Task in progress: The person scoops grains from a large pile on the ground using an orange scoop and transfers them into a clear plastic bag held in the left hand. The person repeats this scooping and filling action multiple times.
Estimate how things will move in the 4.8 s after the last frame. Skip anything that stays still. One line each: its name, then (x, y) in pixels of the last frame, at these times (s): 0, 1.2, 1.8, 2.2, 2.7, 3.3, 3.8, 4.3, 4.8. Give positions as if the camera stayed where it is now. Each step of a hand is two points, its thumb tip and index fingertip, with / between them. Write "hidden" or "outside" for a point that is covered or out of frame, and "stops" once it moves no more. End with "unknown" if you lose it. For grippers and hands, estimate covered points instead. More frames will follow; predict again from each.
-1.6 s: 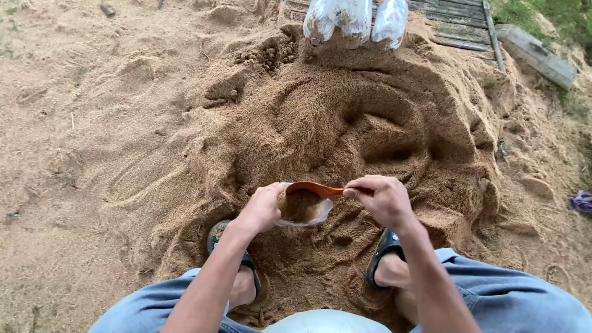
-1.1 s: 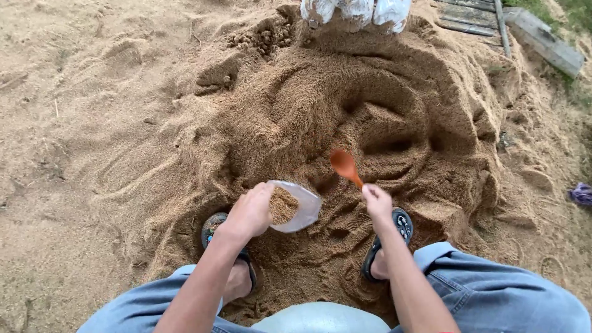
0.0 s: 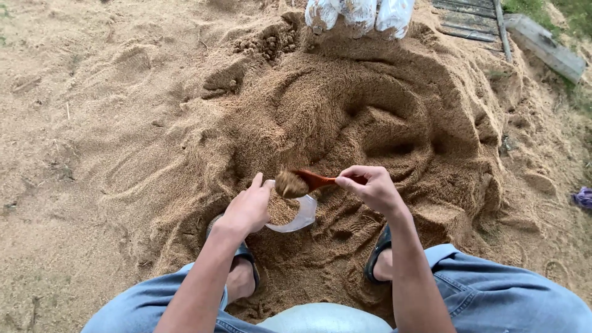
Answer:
orange plastic scoop: (313, 181) (322, 184) (321, 151) (349, 183) (315, 194) (306, 192) (296, 190) (301, 182) (343, 181)
clear plastic bag of grains: (290, 210) (288, 213) (288, 213) (287, 217) (286, 216) (285, 218) (285, 212) (281, 208) (272, 222)
left hand: (253, 211)/(269, 185) (257, 211)/(266, 192) (256, 208)/(264, 194) (272, 217)/(268, 200) (281, 221)/(272, 213) (250, 189)/(249, 188) (263, 222)/(258, 223) (251, 208)/(251, 211) (265, 212)/(253, 192)
right hand: (339, 183)/(338, 182) (337, 192)/(339, 194) (349, 165)/(344, 163) (357, 211)/(354, 202) (329, 204)/(329, 211) (329, 190)/(332, 194) (317, 189)/(320, 186) (331, 184)/(329, 183) (356, 200)/(354, 198)

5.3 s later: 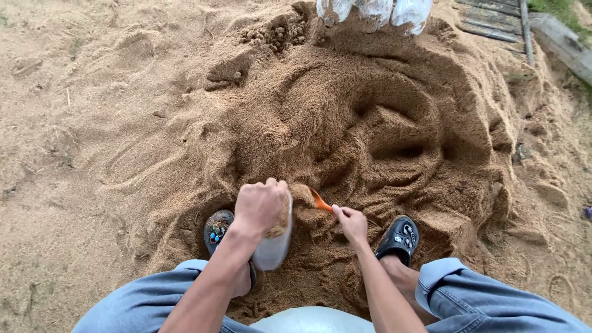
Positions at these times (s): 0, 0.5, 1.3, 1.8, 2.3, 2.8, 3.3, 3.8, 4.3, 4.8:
orange plastic scoop: (318, 201) (342, 173) (302, 187) (302, 154) (301, 164) (296, 175) (344, 185) (317, 223) (333, 176) (293, 189)
clear plastic bag of grains: (276, 233) (296, 219) (288, 214) (293, 200) (286, 202) (288, 208) (286, 217) stops
left hand: (279, 195)/(276, 199) (279, 199)/(269, 201) (266, 208)/(263, 212) (266, 192)/(263, 202) (244, 199)/(240, 201) (256, 213)/(256, 214) (293, 257)/(279, 252) (276, 192)/(263, 194) (265, 183)/(255, 181) (256, 185)/(247, 184)
right hand: (331, 210)/(331, 215) (364, 175)/(369, 189) (335, 186)/(337, 185) (298, 191)/(314, 193) (313, 198)/(311, 206) (311, 199)/(312, 210) (351, 201)/(350, 204) (321, 232)/(318, 231) (347, 184)/(349, 186) (321, 190)/(318, 186)

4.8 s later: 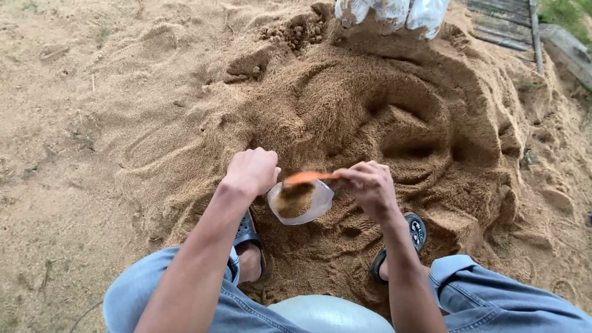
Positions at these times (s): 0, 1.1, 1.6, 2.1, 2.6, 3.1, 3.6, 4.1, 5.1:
orange plastic scoop: (313, 177) (324, 189) (341, 167) (355, 174) (324, 224) (344, 175) (345, 147) (352, 186) (350, 160)
clear plastic bag of grains: (300, 202) (300, 202) (300, 202) (300, 202) (300, 202) (300, 202) (310, 206) (306, 188) (304, 199)
left hand: (276, 172)/(267, 171) (291, 168)/(278, 176) (290, 174)/(278, 172) (288, 189)/(271, 186) (286, 191)/(274, 190) (286, 186)/(275, 186) (298, 200)/(295, 204) (284, 213)/(282, 219) (281, 214)/(281, 222)
right hand: (339, 179)/(337, 175) (331, 203)/(329, 203) (366, 182)/(363, 182) (372, 188)/(370, 192) (327, 228)/(328, 230) (356, 184)/(363, 190) (366, 167)/(366, 161) (357, 208)/(357, 205) (360, 172)/(365, 176)

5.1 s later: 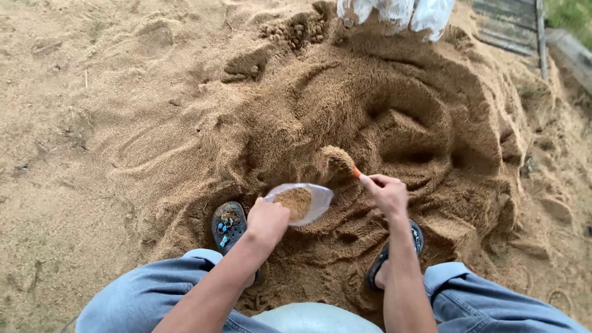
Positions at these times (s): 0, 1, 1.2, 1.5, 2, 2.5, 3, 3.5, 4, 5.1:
orange plastic scoop: (348, 165) (312, 177) (306, 183) (305, 178) (348, 165) (359, 163) (380, 158) (319, 145) (312, 234) (338, 214)
clear plastic bag of grains: (300, 203) (307, 204) (301, 208) (303, 200) (345, 199) (345, 202) (352, 203) stops
left hand: (275, 219)/(276, 227) (274, 198)/(269, 195) (268, 205)/(264, 211) (264, 203)/(261, 205) (305, 201)/(300, 204) (312, 214)/(312, 218) (312, 213)/(319, 212) (304, 182)/(302, 172) (313, 204)/(307, 187) (297, 202)/(290, 185)
right hand: (357, 178)/(362, 181) (336, 198)/(331, 194) (333, 201)/(326, 203) (326, 198)/(327, 204) (361, 187)/(360, 193) (375, 188)/(372, 195) (378, 189)/(384, 191) (324, 180)/(317, 180) (315, 254)/(313, 257) (341, 239)/(339, 247)

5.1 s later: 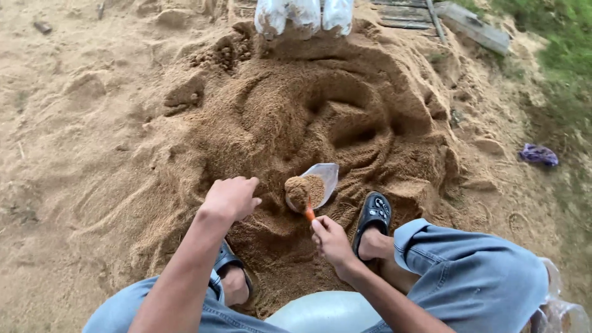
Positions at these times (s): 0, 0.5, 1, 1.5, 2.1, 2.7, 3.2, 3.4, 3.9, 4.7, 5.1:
orange plastic scoop: (303, 202) (298, 200) (276, 229) (271, 205) (309, 195) (273, 231) (267, 217) (269, 207) (304, 196) (282, 227) (274, 204)
right hand: (312, 223)/(312, 230) (312, 214)/(310, 230) (286, 243)/(283, 247) (280, 219)/(277, 225) (319, 214)/(315, 221) (283, 247)/(280, 250) (272, 223)/(267, 228) (278, 221)/(273, 225) (312, 223)/(307, 228) (288, 245)/(285, 247) (276, 221)/(273, 220)

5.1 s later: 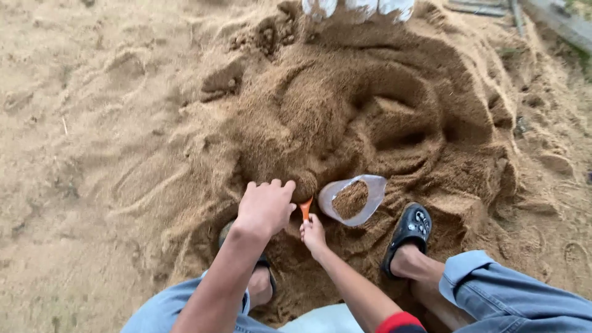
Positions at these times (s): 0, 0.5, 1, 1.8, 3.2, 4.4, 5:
orange plastic scoop: (305, 201) (318, 204) (349, 208) hidden (323, 213) (306, 202) (358, 207)
left hand: (292, 207)/(288, 192) (300, 205)/(295, 179) (302, 208)/(295, 192) (295, 210)/(291, 195) stops
right hand: (306, 220)/(302, 218) (320, 235)/(315, 234) (357, 231)/(348, 244) (297, 219)/(292, 219) (336, 239)/(330, 251) (317, 226)/(310, 230) (366, 231)/(360, 237)

